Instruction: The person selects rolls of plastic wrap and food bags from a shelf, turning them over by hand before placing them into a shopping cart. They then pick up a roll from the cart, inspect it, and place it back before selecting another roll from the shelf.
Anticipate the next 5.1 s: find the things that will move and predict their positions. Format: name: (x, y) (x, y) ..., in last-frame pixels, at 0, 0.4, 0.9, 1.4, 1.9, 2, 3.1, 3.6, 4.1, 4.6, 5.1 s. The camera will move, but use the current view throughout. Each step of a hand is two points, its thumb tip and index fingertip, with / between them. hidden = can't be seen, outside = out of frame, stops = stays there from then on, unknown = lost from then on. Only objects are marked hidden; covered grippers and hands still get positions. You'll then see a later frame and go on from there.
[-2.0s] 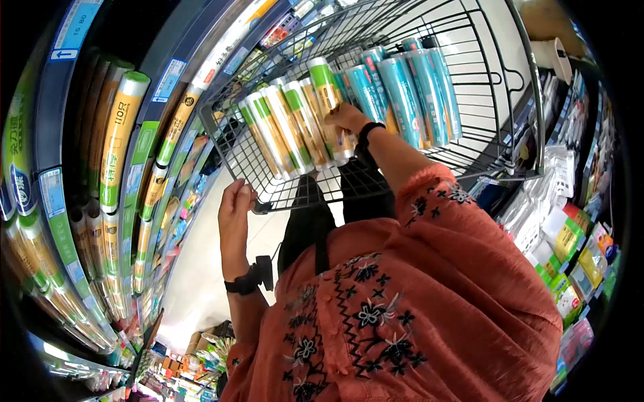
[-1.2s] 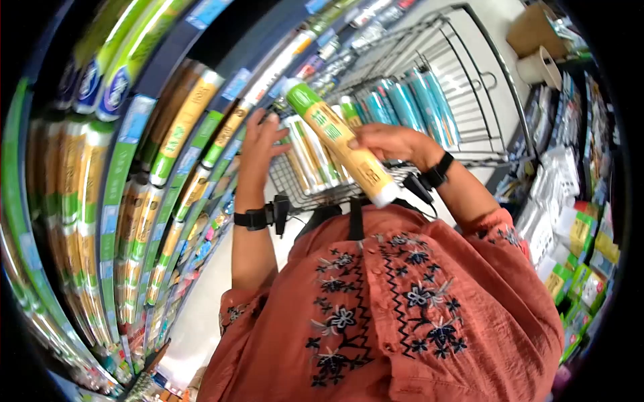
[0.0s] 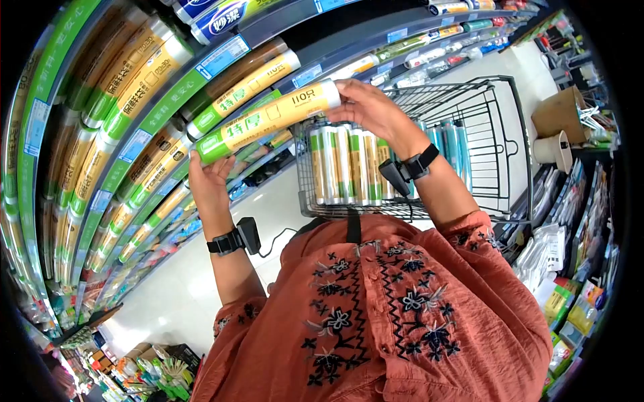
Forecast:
yellow and green food bag roll: (268, 121) (256, 114) (234, 91) (246, 73) hidden hidden hidden hidden hidden hidden hidden
left hand: (192, 152)/(208, 144) (185, 152)/(201, 145) (174, 137)/(190, 129) (192, 128)/(194, 119) (243, 95)/(234, 89) (263, 98)/(253, 93) (385, 33)/(374, 26) outside outside outside (366, 8)/outside
right hand: (341, 84)/(329, 90) (329, 76)/(317, 81) (301, 48)/(291, 56) (315, 76)/(304, 81) (378, 130)/(363, 131) (381, 132)/(366, 134) (400, 150)/(391, 152) (395, 156)/(386, 158) (397, 159)/(387, 160) (398, 161)/(390, 163) (404, 166)/(394, 167)

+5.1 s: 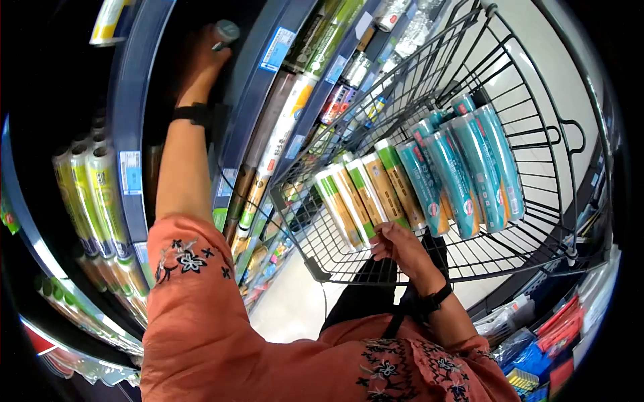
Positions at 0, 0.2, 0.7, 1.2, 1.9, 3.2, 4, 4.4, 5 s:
teal plastic wrap roll: (217, 38) (226, 62) (223, 174) (227, 193) (235, 197) (246, 192) (241, 192) (235, 198) (241, 264)
left hand: (225, 47)/(216, 28) (239, 73)/(217, 45) (259, 200)/(236, 177) (225, 239)/(202, 221) (159, 183)/(151, 178) (157, 173)/(157, 160) (164, 178)/(154, 173) (198, 246)/(186, 235) (200, 280)/(214, 260)
right hand: (387, 227)/(377, 230) (388, 228)/(377, 229) (323, 220)/(311, 212) (248, 233)/(261, 215) (257, 242)/(265, 207) (277, 237)/(279, 212) (268, 244)/(276, 212) (256, 250)/(266, 218) (273, 304)/(272, 292)

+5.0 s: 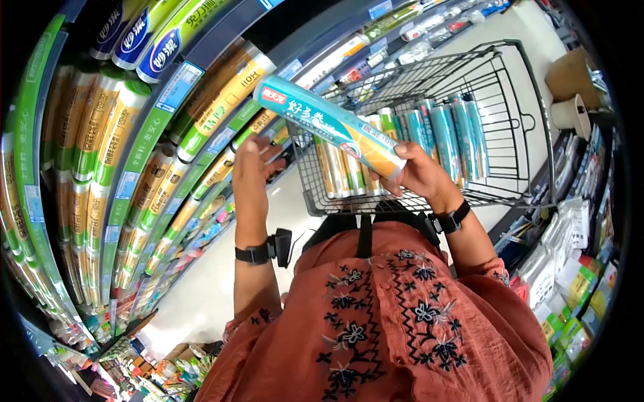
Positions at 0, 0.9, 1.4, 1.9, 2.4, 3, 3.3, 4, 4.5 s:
teal plastic wrap roll: (330, 125) (461, 134) (479, 128) stops
yellow and green food bag roll: hidden hidden (334, 154) (334, 154) (332, 152) (335, 153) (340, 156) (328, 134) (272, 160)
left hand: (250, 144)/(258, 135) (373, 132)/(363, 127) (349, 155)/(340, 155) (340, 147)/(324, 144) (341, 157)/(319, 158) (346, 159)/(325, 160) (348, 154)/(343, 160) (326, 137)/(331, 127) (191, 170)/(212, 156)
right hand: (400, 142)/(368, 152) (464, 161)/(464, 162) (478, 155)/(485, 159) (453, 146)/(458, 136) (440, 160)/(439, 154) (416, 168)/(417, 162) (408, 169)/(408, 161) (379, 155)/(374, 143) (332, 162)/(325, 138)

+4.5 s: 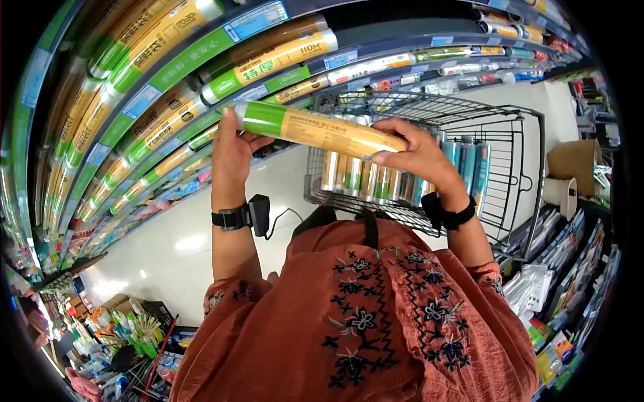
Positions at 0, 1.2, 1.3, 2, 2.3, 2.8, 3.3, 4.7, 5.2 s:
yellow and green food bag roll: (320, 131) (285, 107) (285, 103) (278, 36) hidden hidden hidden hidden hidden
yellow and green food bag roll: hidden (343, 153) (343, 153) (343, 153) (343, 153) (343, 153) (351, 148) (367, 151) (365, 138)
left hand: (225, 109)/(250, 104) (199, 131)/(205, 114) (200, 129)/(204, 116) (203, 70)/(206, 69) (211, 59)/(206, 64) (276, 104)/(272, 92) (363, 153)/(353, 148) (381, 140)/(379, 147) (381, 138)/(381, 130)
right hand: (378, 154)/(375, 131) (372, 101)/(373, 82) (371, 96)/(374, 78) (338, 18)/(339, 13) (324, 7)/(328, 9) (379, 53)/(374, 51) (405, 163)/(402, 164) (406, 170)/(403, 169) (430, 161)/(419, 166)

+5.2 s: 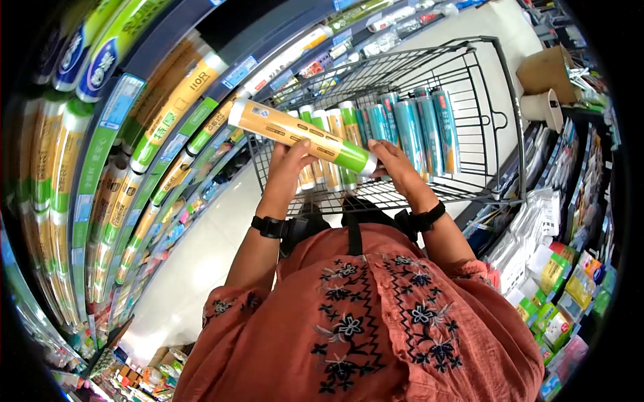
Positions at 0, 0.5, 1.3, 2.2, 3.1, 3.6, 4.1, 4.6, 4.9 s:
yellow and green food bag roll: (302, 137) (268, 120) (221, 152) (260, 124) (241, 124) (227, 128) (214, 135) (205, 143) (199, 145)
left hand: (305, 141)/(305, 129) (167, 162)/(189, 140) (122, 214)/(129, 187) (171, 191)/(165, 157) (156, 209)/(167, 185) (147, 209)/(156, 188) (139, 219)/(136, 194) (130, 217)/(132, 198) (125, 222)/(129, 198)
right hand: (373, 141)/(366, 147) (362, 109)/(350, 120) (292, 169)/(281, 129) (238, 190)/(229, 151) (331, 82)/(312, 58) (304, 84)/(285, 84) (280, 85)/(270, 101) (257, 95)/(251, 121) (246, 105)/(238, 113)

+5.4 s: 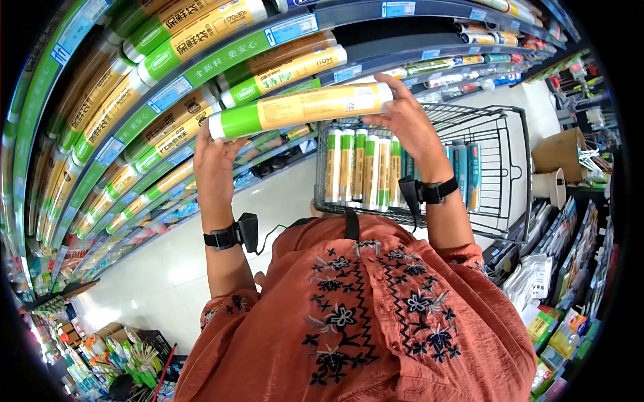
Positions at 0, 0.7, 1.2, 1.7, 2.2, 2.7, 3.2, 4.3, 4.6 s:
yellow and green food bag roll: (301, 108) (302, 110) (309, 104) (301, 89) (284, 53) hidden hidden hidden hidden
yellow and green food bag roll: hidden hidden hidden hidden hidden (373, 171) (373, 171) (373, 163) (389, 165)
left hand: (218, 137)/(218, 116) (221, 144)/(211, 113) (228, 135)/(220, 103) (229, 117)/(227, 103) (218, 83)/(221, 79) (269, 111)/(276, 106) (326, 149)/(328, 151) (356, 165)/(355, 169) (351, 155)/(351, 158)
right hand: (391, 97)/(375, 78) (396, 108)/(384, 82) (399, 104)/(388, 79) (374, 76)/(370, 65) (349, 20)/(336, 19) (401, 107)/(392, 108) (379, 147)/(380, 138) (373, 141)/(380, 131) (392, 153)/(396, 142)

